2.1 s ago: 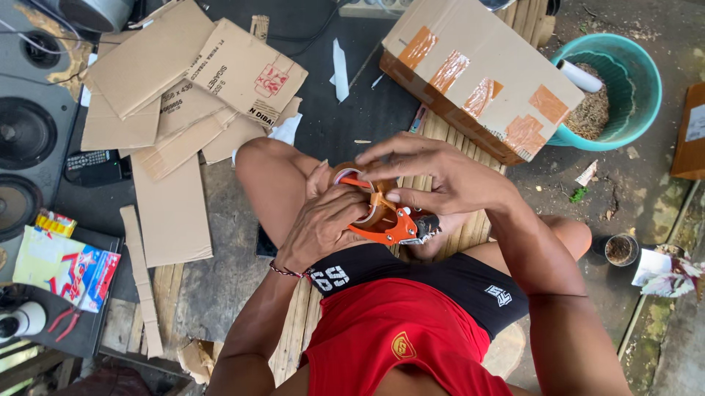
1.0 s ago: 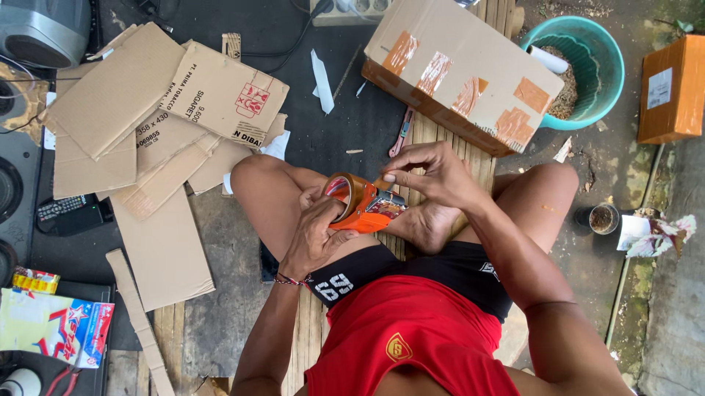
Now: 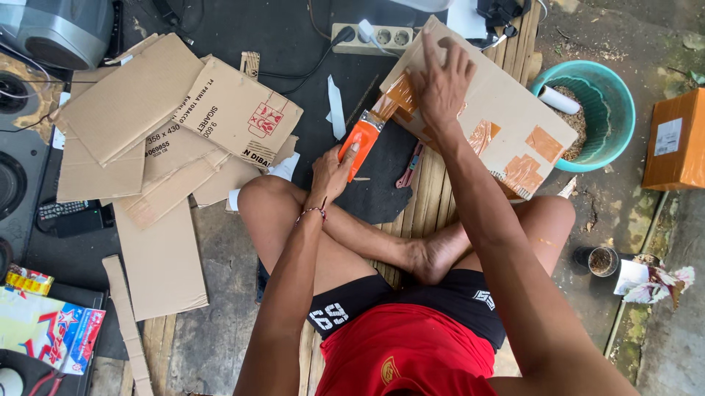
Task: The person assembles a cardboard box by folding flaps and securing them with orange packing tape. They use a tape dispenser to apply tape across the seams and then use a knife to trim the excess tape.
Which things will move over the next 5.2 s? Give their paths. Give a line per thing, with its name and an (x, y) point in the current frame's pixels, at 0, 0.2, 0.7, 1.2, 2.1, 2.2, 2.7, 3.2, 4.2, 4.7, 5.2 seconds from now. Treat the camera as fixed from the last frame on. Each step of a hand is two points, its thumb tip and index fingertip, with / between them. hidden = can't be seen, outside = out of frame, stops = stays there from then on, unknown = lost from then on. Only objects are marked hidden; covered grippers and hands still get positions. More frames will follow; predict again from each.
orange tape dispenser with brown tape roll: (359, 145) (366, 140) (362, 147) (351, 151) (342, 144) (349, 144) (368, 112) (387, 116) (440, 258) (436, 237) (443, 207)
left hand: (356, 142)/(350, 155) (363, 139)/(354, 151) (360, 143)/(352, 155) (351, 152)/(338, 160) (349, 153)/(349, 153) (354, 151)/(354, 145) (365, 110)/(366, 99) (385, 116)/(397, 103) (435, 272)/(418, 263) (432, 247)/(425, 233) (441, 213)/(431, 213)
right hand: (405, 62)/(428, 22) (404, 71)/(419, 39) (373, 108)/(395, 66) (377, 113)/(386, 67) (515, 180)/(551, 172) (514, 180)/(551, 171) (507, 182)/(544, 174) (504, 180)/(542, 174) (479, 237)/(469, 232) (496, 190)/(495, 187) (508, 142)/(513, 138)

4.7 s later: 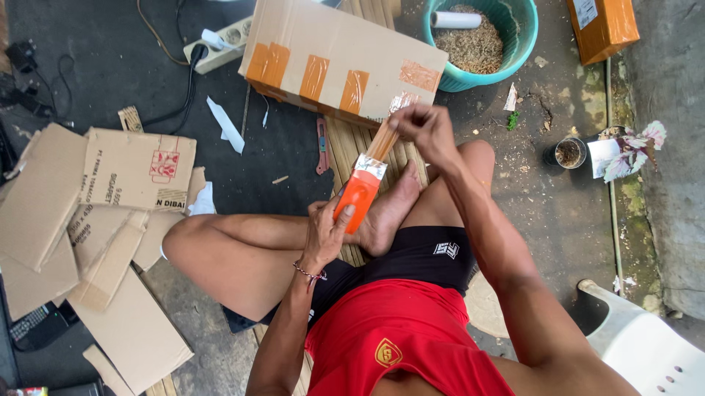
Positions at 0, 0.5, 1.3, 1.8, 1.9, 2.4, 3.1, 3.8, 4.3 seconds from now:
orange tape dispenser with brown tape roll: (359, 196) (358, 166) (353, 175) (358, 160) (362, 158) (245, 166) (215, 175) stops
cardboard box with orange tape strips: (343, 62) (342, 63) (342, 67) (341, 67) (341, 67) (336, 56) (339, 59) (403, 121) (396, 122)
left hand: (353, 206)/(351, 196) (354, 171)/(353, 175) (345, 182)/(344, 186) (355, 162)/(351, 168) (362, 159)/(355, 168) (262, 172)/(245, 178) (240, 54)/(255, 66) (349, 177)/(311, 126) (347, 173)/(296, 111)
right hand: (392, 127)/(391, 125) (386, 78)/(390, 72) (374, 111)/(387, 70) (357, 126)/(386, 68) (356, 126)/(385, 68) (360, 129)/(381, 64) (416, 101)/(424, 85) (489, 58)/(488, 88) (495, 57)/(511, 83)

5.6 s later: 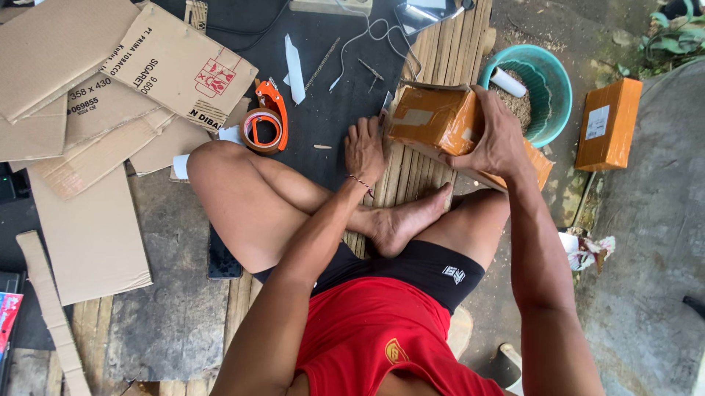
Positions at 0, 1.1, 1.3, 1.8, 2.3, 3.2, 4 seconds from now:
cardboard box with orange tape strips: (463, 134) (457, 146) (457, 145) (458, 147) (459, 148) (455, 148) (452, 146)
pink utility knife: (384, 107) (374, 99) (361, 104) (389, 130) (382, 119) (390, 131) (385, 132)
left hand: (390, 137)/(375, 117) (375, 106)/(374, 97) (359, 113)/(367, 117) (377, 142)/(378, 150) (374, 139)/(381, 144) (379, 144)/(376, 157) (378, 141)/(375, 161)
right hand: (446, 157)/(470, 88) (402, 171)/(410, 107) (399, 173)/(410, 106) (399, 173)/(413, 106) (394, 172)/(408, 108) (395, 174)/(412, 114) (398, 171)/(408, 109)

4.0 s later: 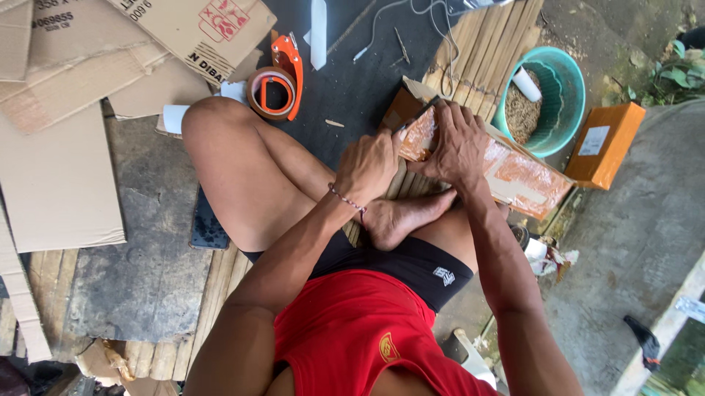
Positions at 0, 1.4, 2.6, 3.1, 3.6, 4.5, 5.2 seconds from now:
cardboard box with orange tape strips: (477, 153) (481, 154) (478, 150) (480, 151) (650, 204) (564, 138) (520, 112)
pink utility knife: (410, 123) (407, 111) (381, 110) (368, 88) (590, 82) (515, 64) (441, 50)
left hand: (401, 131)/(391, 151) (399, 117)/(388, 134) (379, 104)/(370, 123) (397, 99)/(380, 96) (536, 229)/(633, 60) (527, 162)/(535, 49) (471, 85)/(457, 10)
right hand: (413, 166)/(439, 103) (409, 163)/(438, 102) (410, 167)/(439, 101) (441, 176)/(475, 108) (608, 273)/outside (541, 178)/(634, 44) (535, 152)/(604, 43)

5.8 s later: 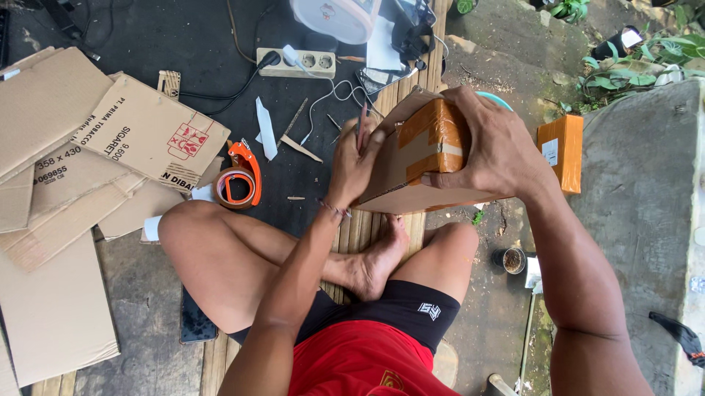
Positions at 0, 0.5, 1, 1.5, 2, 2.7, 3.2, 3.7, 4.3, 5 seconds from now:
cardboard box with orange tape strips: (424, 154) (424, 151) (426, 150) (417, 155) (413, 155) (405, 162) (403, 172) (404, 168) (400, 177) (402, 182)
pink utility knife: (361, 129) (421, 131) (425, 121) (418, 122) (414, 142) (408, 139) (397, 150) (400, 139) (393, 158) (390, 170)
left hand: (376, 133)/(369, 131) (411, 156)/(401, 152) (417, 133)/(401, 144) (412, 140)/(401, 152) (407, 165)/(400, 177) (403, 157)/(395, 169) (392, 169)/(386, 180) (398, 164)/(393, 176) (393, 174)/(389, 186) (386, 187)/(380, 201)
right hand: (428, 180)/(447, 102) (427, 177)/(444, 109) (426, 179)/(438, 101) (421, 181)/(436, 104) (425, 181)/(441, 113) (423, 195)/(440, 120) (422, 212)/(433, 128) (396, 150)/(409, 119) (394, 131)/(396, 126) (396, 130)/(405, 131)

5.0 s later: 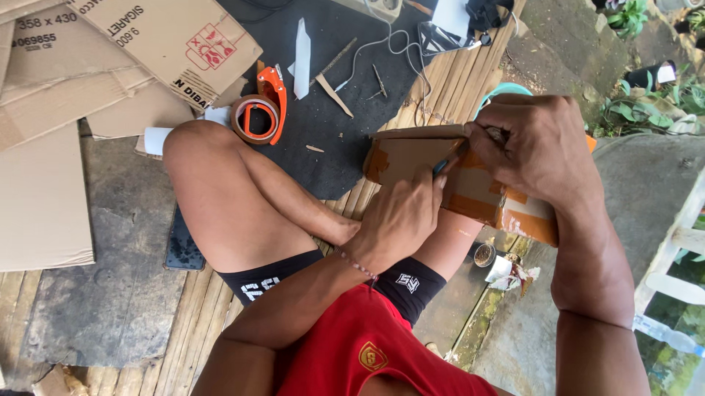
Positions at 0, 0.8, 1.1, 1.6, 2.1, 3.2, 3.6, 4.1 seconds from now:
cardboard box with orange tape strips: (463, 180) (457, 183) (458, 179) (459, 179) (455, 184) (452, 186) (445, 192) (451, 186)
pink utility knife: (448, 162) (433, 153) (433, 154) (431, 159) (412, 171) (395, 157) (376, 175) (368, 172)
left hand: (441, 179)/(426, 188) (428, 171)/(415, 182) (428, 171)/(416, 177) (425, 174)/(414, 180) (409, 190)/(396, 196) (394, 185)/(381, 180) (384, 195)/(366, 192) (368, 184)/(357, 183)
right hand: (477, 126)/(486, 130) (451, 143)/(456, 138) (456, 136)/(447, 122) (465, 133)/(456, 122) (460, 141)/(446, 132) (455, 146)/(444, 134) (447, 152)/(434, 140) (456, 144)/(439, 130)

